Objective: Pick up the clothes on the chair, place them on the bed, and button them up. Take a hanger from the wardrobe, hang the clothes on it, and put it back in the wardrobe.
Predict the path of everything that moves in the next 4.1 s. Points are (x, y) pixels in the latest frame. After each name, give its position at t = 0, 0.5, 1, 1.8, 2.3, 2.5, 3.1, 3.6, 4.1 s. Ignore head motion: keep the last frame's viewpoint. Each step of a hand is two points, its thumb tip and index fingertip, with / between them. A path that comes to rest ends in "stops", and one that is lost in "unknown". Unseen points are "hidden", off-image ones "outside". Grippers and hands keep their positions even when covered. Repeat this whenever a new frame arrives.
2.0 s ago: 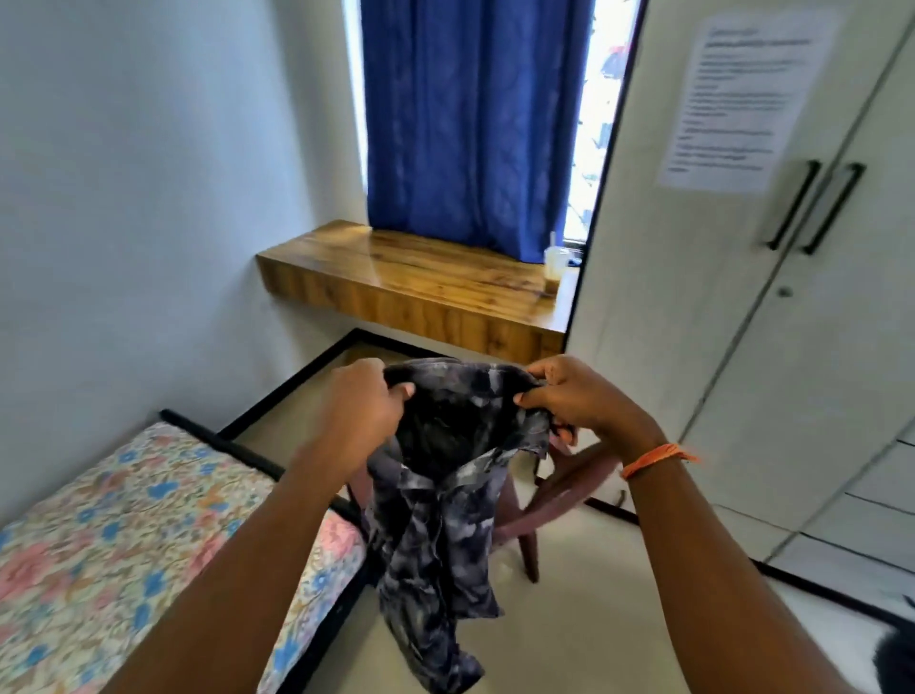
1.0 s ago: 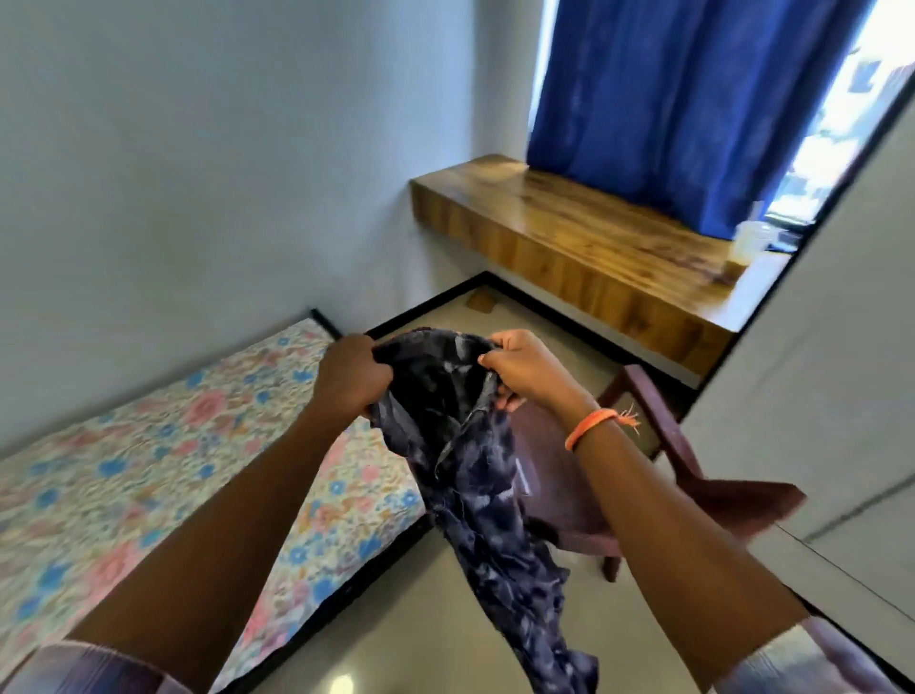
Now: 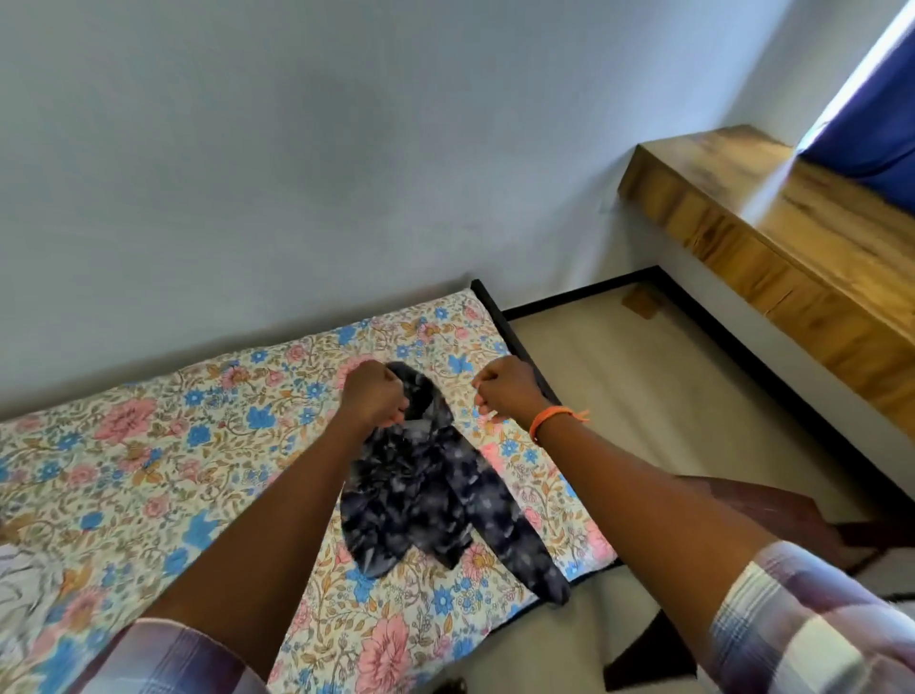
dark grey patterned shirt: (426, 486) (386, 438) stops
left hand: (393, 389)/(401, 402) (830, 514)/(848, 527) unknown
right hand: (487, 386)/(481, 396) (908, 554)/(896, 550) unknown

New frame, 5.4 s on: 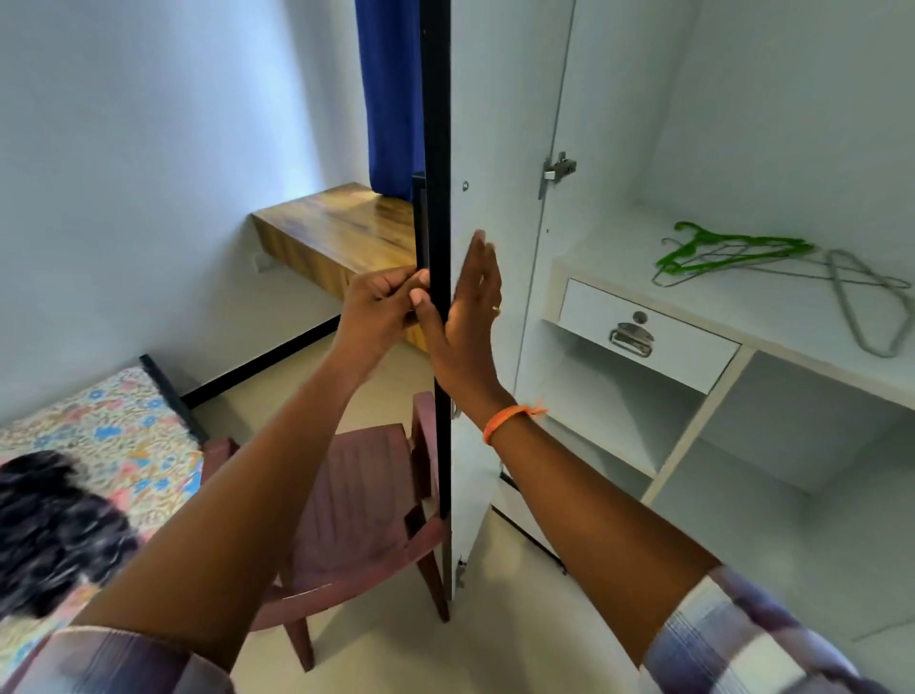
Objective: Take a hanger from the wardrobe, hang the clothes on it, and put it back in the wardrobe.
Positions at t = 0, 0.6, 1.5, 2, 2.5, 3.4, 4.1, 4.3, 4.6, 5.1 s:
dark grey patterned shirt: (54, 532) (54, 532) (54, 532) (54, 532) (54, 532) (54, 532) (54, 532) (54, 532) (54, 532) (43, 548)
pale green plastic hanger: (868, 301) (868, 301) (868, 301) (865, 303) (738, 251) (205, 451) outside outside outside (4, 412)
pale wardrobe door with paper task sheet: (489, 250) (595, 272) (595, 272) (595, 272) (595, 272) (595, 272) hidden hidden hidden hidden
left hand: (427, 272)/(431, 294) (544, 311)/(543, 290) (835, 339)/(806, 315) (849, 328)/(827, 334) (742, 258)/(753, 273) (105, 557)/(143, 589) outside outside outside outside
right hand: (419, 287)/(478, 240) (535, 287)/(536, 279) (853, 347)/(873, 357) (827, 351)/(842, 353) (794, 295)/(800, 286) (225, 471)/(260, 492) outside outside outside outside/(18, 412)

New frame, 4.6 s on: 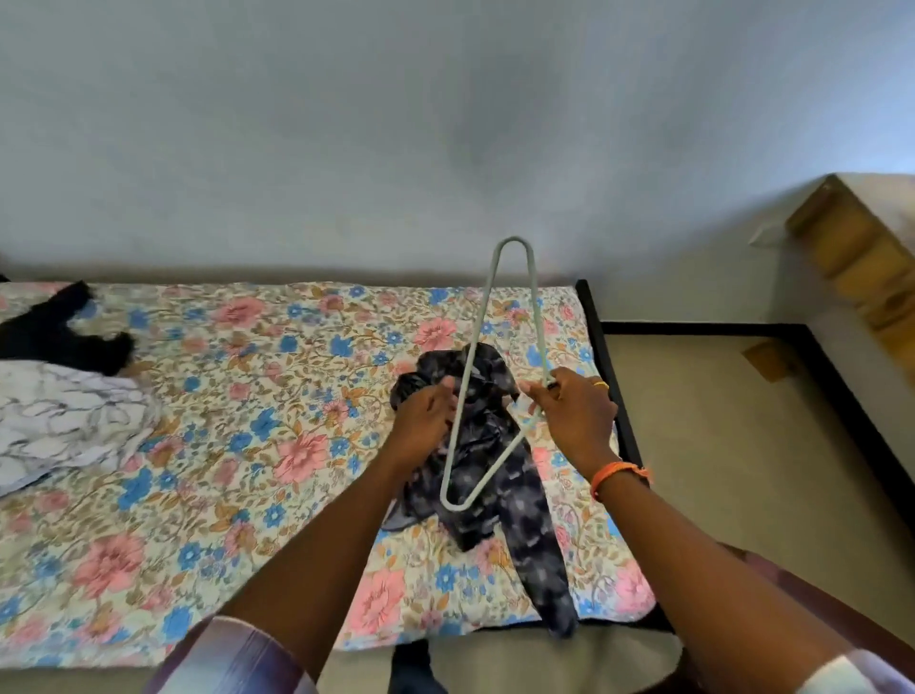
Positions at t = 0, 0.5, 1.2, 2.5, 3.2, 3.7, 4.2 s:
dark grey patterned shirt: (479, 458) (471, 462) (472, 428) (446, 347) (481, 376) (497, 382) (537, 359)
pale green plastic hanger: (500, 372) (525, 324) (615, 271) (456, 157) (478, 242) (530, 222) (594, 197)
left hand: (455, 377)/(454, 418) (465, 343)/(455, 355) (478, 296)/(481, 305) outside (373, 143)/(384, 129) (522, 187)/(532, 195) (450, 223)/(418, 199)
right hand: (522, 378)/(542, 395) (538, 331)/(548, 346) (613, 289)/(611, 306) (545, 337)/(517, 267) (545, 296)/(542, 293) (523, 277)/(525, 270) (574, 168)/(560, 171)

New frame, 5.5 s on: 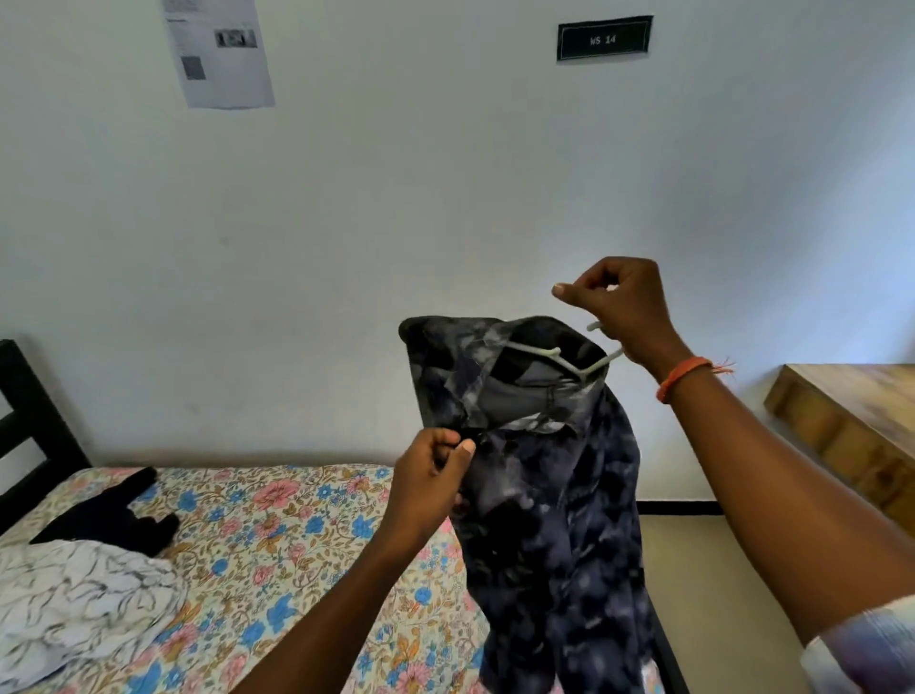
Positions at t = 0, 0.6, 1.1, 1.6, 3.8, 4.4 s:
dark grey patterned shirt: (543, 501) (506, 472) (504, 510) (568, 537) (585, 522) (569, 558)
pale green plastic hanger: (565, 365) (521, 382) (531, 369) (516, 401) (600, 341) (587, 367)
left hand: (472, 442)/(460, 443) (450, 338)/(459, 348) (451, 330)/(469, 355) (453, 390)/(452, 401) (477, 445)/(472, 460) (441, 415)/(456, 422)
right hand: (555, 286)/(578, 296) (502, 327)/(532, 344) (539, 357)/(543, 380) (534, 402)/(493, 339) (539, 351)/(511, 356) (510, 395)/(477, 381)

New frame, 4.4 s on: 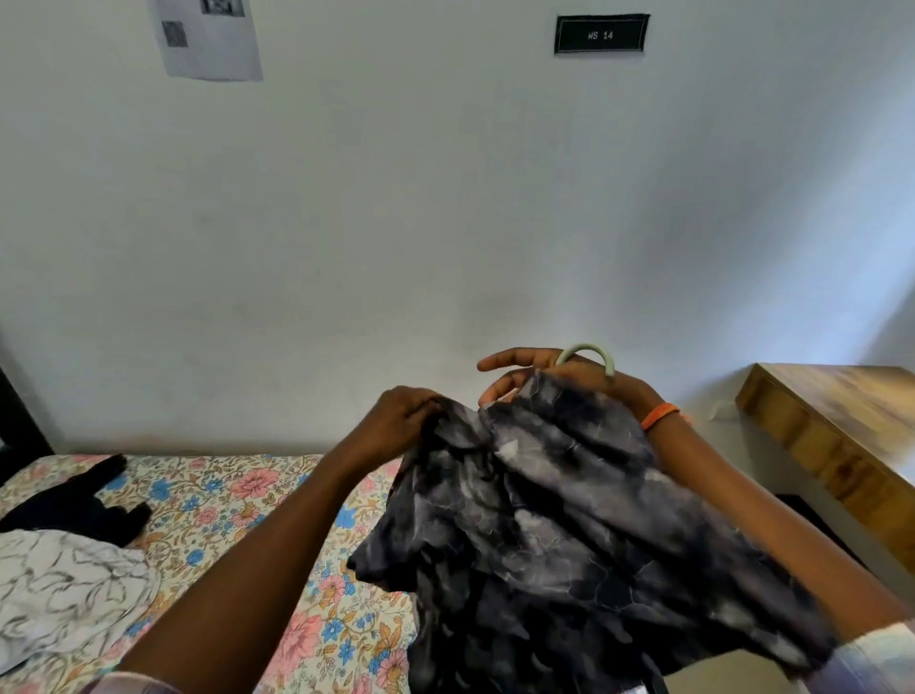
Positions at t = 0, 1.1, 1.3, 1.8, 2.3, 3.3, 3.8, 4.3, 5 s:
dark grey patterned shirt: (565, 544) (514, 519) (492, 512) (493, 531) (484, 516) (527, 522) (518, 523) (510, 533) (449, 539)
pale green plastic hanger: (586, 358) (559, 359) (566, 367) (572, 387) (565, 384) (556, 402) (517, 411) (525, 428) (562, 468)
left hand: (437, 403)/(453, 411) (514, 448)/(510, 407) (495, 405)/(495, 405) (436, 392)/(429, 412) (439, 367)/(421, 422) (474, 414)/(433, 428) (441, 407)/(397, 402) (366, 418)/(368, 423) (408, 395)/(431, 383)
right hand: (511, 384)/(475, 370) (507, 382)/(481, 354) (511, 386)/(483, 348) (525, 391)/(497, 369) (543, 388)/(538, 363) (573, 379)/(570, 375) (554, 398)/(535, 392) (559, 429)/(540, 409) (447, 438)/(454, 435)

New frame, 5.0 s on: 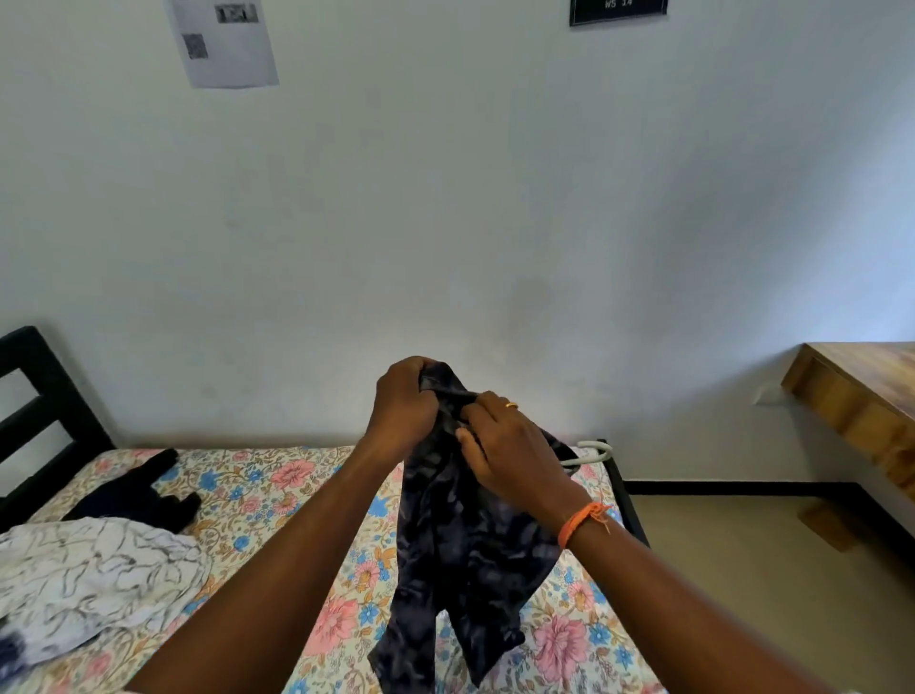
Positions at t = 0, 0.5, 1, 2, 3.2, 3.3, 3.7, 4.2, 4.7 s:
dark grey patterned shirt: (465, 529) (517, 544) (531, 546) (405, 521) (480, 502) (471, 502) (470, 490) (483, 482) (474, 489)
pale green plastic hanger: (579, 458) (572, 434) (570, 432) (519, 535) (551, 390) (596, 403) (613, 421) (585, 414) (561, 414)
left hand: (421, 387)/(444, 375) (395, 405)/(403, 417) (414, 428)/(421, 431) (380, 361)/(389, 363) (464, 356)/(443, 371) (437, 342)/(424, 350) (372, 344)/(378, 328) (413, 357)/(405, 363) (419, 318)/(427, 336)
right hand: (461, 430)/(469, 426) (458, 418)/(473, 429) (470, 422)/(485, 426) (451, 466)/(479, 447) (518, 322)/(511, 318) (544, 349)/(544, 336) (553, 325)/(554, 322) (560, 331)/(559, 337) (573, 274)/(564, 327)

